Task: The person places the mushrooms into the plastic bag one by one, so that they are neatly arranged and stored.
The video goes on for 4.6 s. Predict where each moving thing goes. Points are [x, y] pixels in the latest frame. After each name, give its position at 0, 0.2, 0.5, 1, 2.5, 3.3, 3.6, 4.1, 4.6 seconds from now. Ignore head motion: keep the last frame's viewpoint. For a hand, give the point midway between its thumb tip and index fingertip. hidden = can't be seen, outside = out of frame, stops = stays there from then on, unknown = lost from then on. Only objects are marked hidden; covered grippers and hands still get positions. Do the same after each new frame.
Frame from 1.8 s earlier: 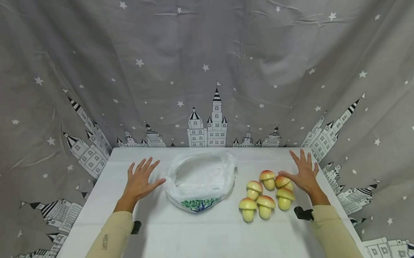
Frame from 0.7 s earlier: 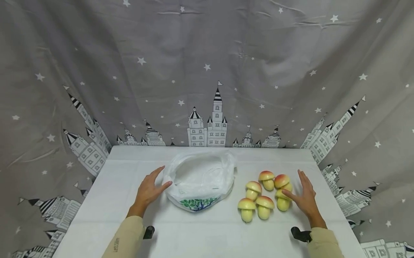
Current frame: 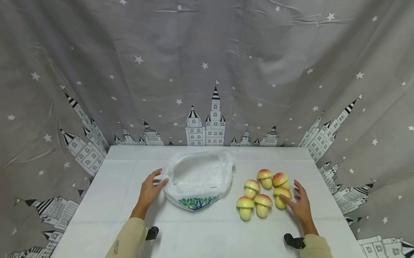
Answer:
yellow toy mushroom with reddish cap: [281, 198] [281, 198] [281, 198] [282, 197] [281, 194] [273, 186] [266, 184] [258, 181] [248, 177]
right hand: [280, 187] [279, 189] [277, 191] [276, 192] [277, 188] [268, 180] [261, 178] [252, 175] [243, 171]

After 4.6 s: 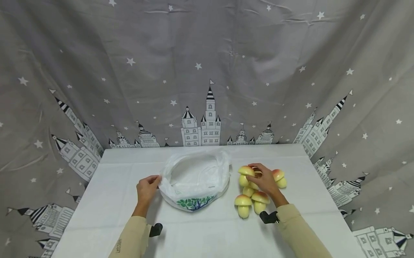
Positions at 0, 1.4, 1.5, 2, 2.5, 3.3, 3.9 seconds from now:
yellow toy mushroom with reddish cap: [245, 176] [215, 173] [212, 173] [202, 174] [194, 175] [185, 176] [177, 183]
right hand: [240, 170] [209, 168] [206, 169] [196, 168] [188, 170] [179, 172] [171, 179]

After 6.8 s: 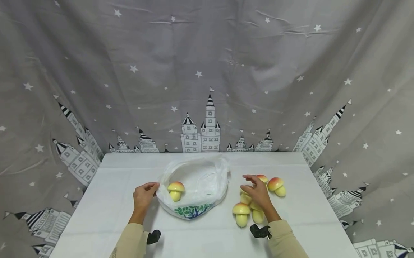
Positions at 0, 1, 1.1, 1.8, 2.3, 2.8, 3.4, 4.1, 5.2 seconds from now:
yellow toy mushroom with reddish cap: [246, 196] [246, 194] [246, 194] [247, 193] [243, 188] [239, 182] [227, 178] [216, 177] [199, 182]
right hand: [234, 181] [239, 190] [239, 190] [240, 188] [236, 183] [232, 176] [221, 173] [209, 172] [192, 178]

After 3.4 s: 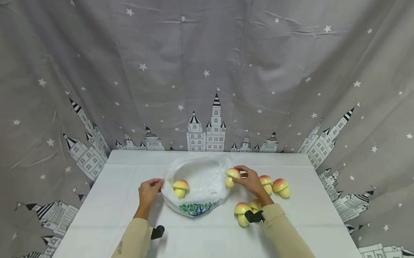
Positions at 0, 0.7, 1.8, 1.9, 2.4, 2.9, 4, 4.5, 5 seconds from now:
yellow toy mushroom with reddish cap: [232, 178] [220, 176] [203, 181] [202, 181] [197, 184] [196, 188] stops
right hand: [225, 173] [214, 171] [197, 176] [196, 177] [191, 180] [189, 185] [189, 186] [201, 183] [217, 182]

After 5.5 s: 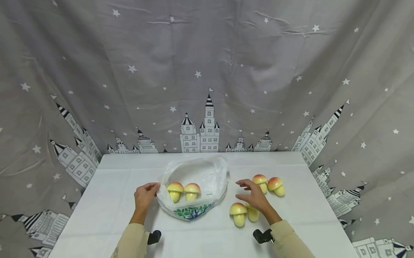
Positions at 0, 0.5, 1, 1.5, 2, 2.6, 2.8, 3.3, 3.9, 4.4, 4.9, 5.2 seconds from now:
yellow toy mushroom with reddish cap: [253, 211] [253, 211] [254, 209] [254, 206] [254, 204] [252, 199] [251, 197] [248, 192] [240, 186] [233, 183] [225, 180] [220, 180]
right hand: [228, 188] [236, 199] [242, 202] [244, 200] [245, 197] [245, 193] [245, 192] [242, 187] [235, 182] [227, 179] [219, 176] [214, 175]

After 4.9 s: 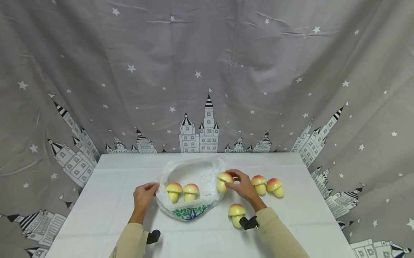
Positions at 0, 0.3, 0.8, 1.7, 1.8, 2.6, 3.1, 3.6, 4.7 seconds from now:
yellow toy mushroom with reddish cap: [224, 181] [219, 181] [212, 183] [207, 188] stops
right hand: [218, 177] [213, 176] [206, 178] [199, 184] [199, 184] [199, 187] [201, 184] [212, 186] [228, 202]

